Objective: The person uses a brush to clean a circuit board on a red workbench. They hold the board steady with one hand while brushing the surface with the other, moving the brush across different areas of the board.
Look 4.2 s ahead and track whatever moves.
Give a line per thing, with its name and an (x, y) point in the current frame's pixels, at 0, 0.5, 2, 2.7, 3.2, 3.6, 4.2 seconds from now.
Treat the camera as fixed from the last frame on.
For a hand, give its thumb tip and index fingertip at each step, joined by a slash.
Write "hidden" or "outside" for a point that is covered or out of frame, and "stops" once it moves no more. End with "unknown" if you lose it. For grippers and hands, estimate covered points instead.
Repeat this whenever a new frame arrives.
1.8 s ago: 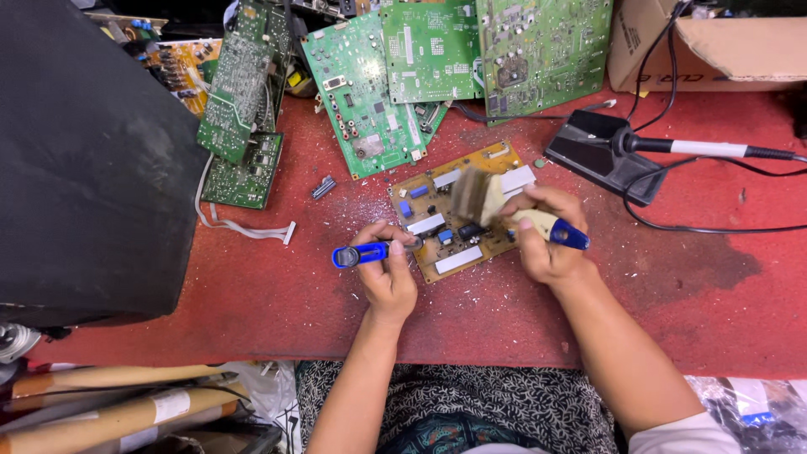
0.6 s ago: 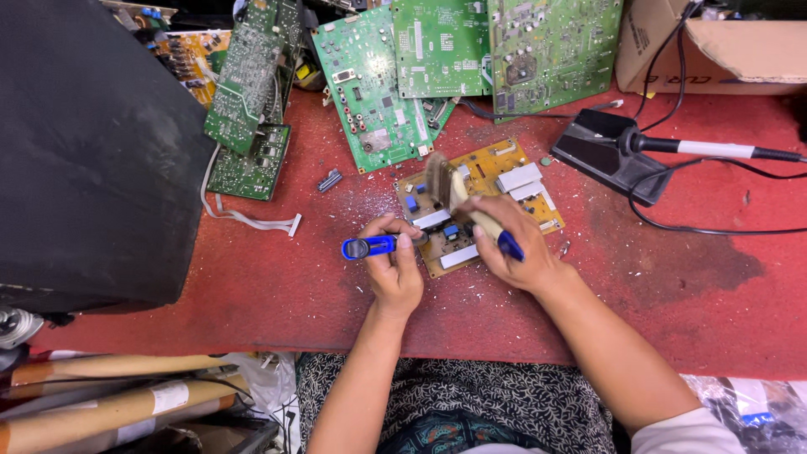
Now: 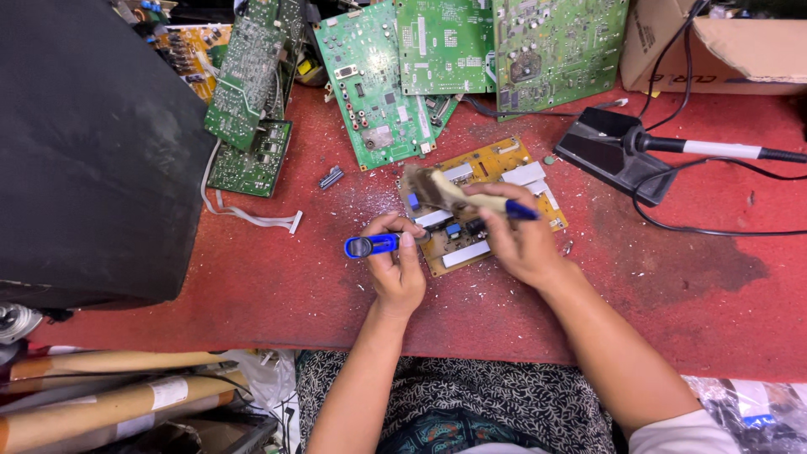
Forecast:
paintbrush with cream and blue handle: (467, 198) (477, 195) (528, 198) (561, 214) (569, 218) (561, 219) (591, 209)
right hand: (486, 209)/(488, 189) (490, 204)/(488, 189) (537, 191)/(540, 179) (576, 187)/(563, 186) (596, 184)/(578, 182) (584, 177)/(568, 184) (624, 193)/(609, 184)

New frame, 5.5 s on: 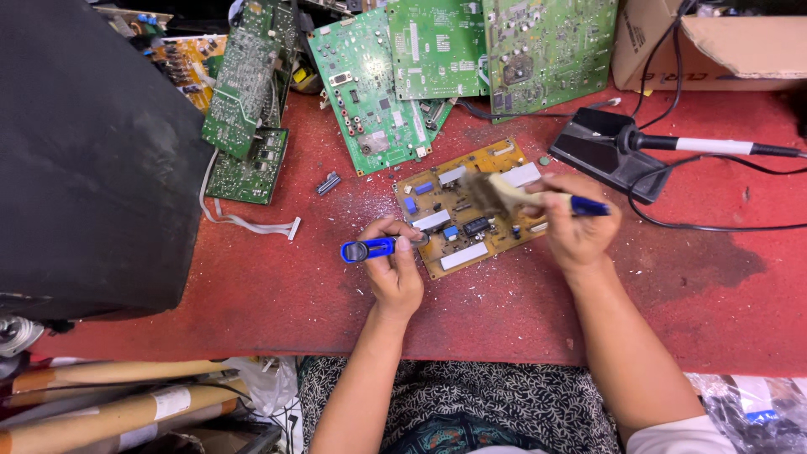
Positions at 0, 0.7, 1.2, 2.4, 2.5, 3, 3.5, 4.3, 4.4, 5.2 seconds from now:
paintbrush with cream and blue handle: (532, 201) (509, 201) (514, 198) (503, 209) (502, 207) (503, 202) (455, 156) (487, 111) (510, 102) (523, 127)
right hand: (543, 199)/(541, 185) (511, 203)/(520, 179) (514, 195)/(530, 172) (500, 212)/(510, 200) (495, 206)/(504, 195) (492, 208)/(502, 197) (455, 144)/(466, 126) (489, 80)/(493, 78) (506, 74)/(519, 69) (531, 99)/(536, 93)

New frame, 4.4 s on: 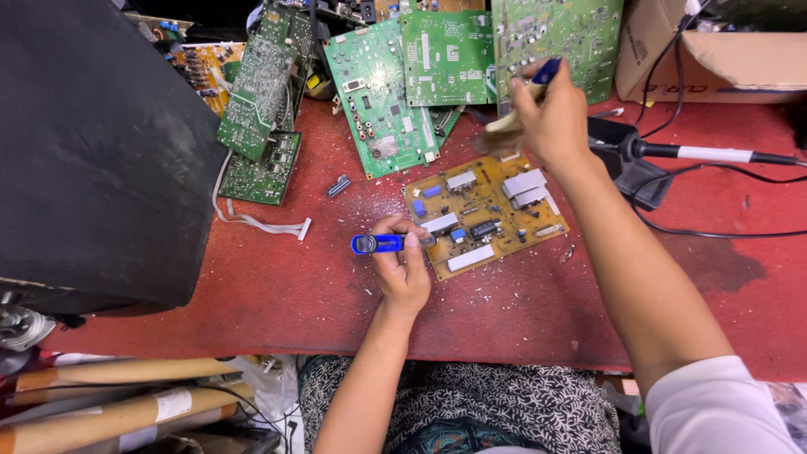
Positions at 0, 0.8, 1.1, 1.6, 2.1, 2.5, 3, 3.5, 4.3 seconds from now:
paintbrush with cream and blue handle: (518, 110) (530, 135) (529, 137) (526, 147) (502, 185) (501, 200) (515, 189) (508, 206) (490, 192)
blue desoldering pump: (391, 242) (390, 245) (390, 245) (393, 244) (410, 241) (417, 209) (474, 193) (487, 194) (487, 208)
left hand: (410, 238)/(401, 220) (409, 240)/(399, 221) (408, 239)/(399, 222) (411, 238)/(401, 219) (430, 234)/(422, 215) (438, 204)/(433, 183) (526, 216)/(489, 170) (495, 190)/(493, 171) (497, 199)/(493, 180)
right hand: (514, 83)/(527, 79) (538, 107)/(543, 102) (531, 110)/(537, 105) (531, 126)/(541, 123) (496, 181)/(510, 172) (494, 199)/(506, 188) (505, 186)/(519, 167) (501, 223)/(509, 177) outside

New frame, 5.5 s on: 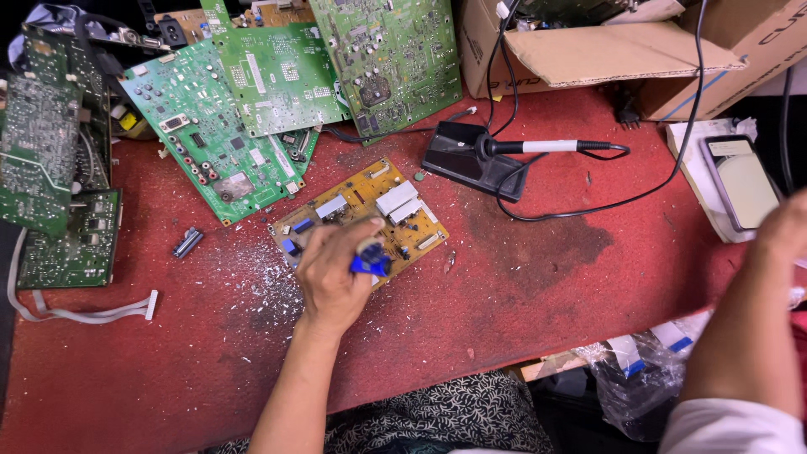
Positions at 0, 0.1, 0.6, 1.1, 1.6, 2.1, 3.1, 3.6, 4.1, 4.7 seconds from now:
paintbrush with cream and blue handle: (369, 248) (377, 255) (351, 237) (343, 223) (354, 243) (370, 228) (383, 223) (378, 233) (392, 235) (380, 235)
blue desoldering pump: (366, 265) (370, 270) (344, 255) (311, 259) (247, 297) (256, 311) (275, 308) (274, 311) (274, 306) (270, 305)
left hand: (377, 240)/(375, 229) (387, 247)/(385, 235) (357, 230)/(343, 211) (329, 223)/(321, 216) (243, 280)/(238, 251) (266, 293)/(229, 275) (291, 287)/(256, 267) (289, 287)/(254, 271) (288, 282)/(255, 263) (287, 280)/(258, 261)

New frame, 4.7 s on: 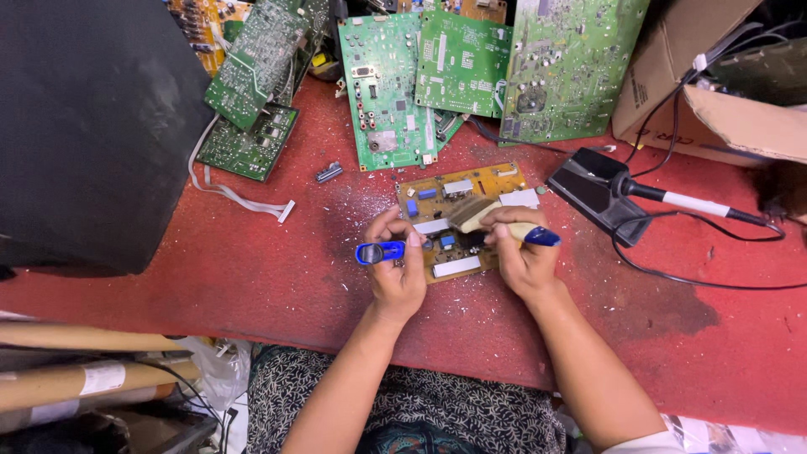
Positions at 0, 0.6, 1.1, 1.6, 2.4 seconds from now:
paintbrush with cream and blue handle: (504, 227) (540, 218) (514, 224) (517, 226) (541, 221)
right hand: (498, 223)/(498, 222) (546, 205)/(534, 203) (512, 220)/(508, 213) (525, 222)/(521, 218) (546, 210)/(540, 209)

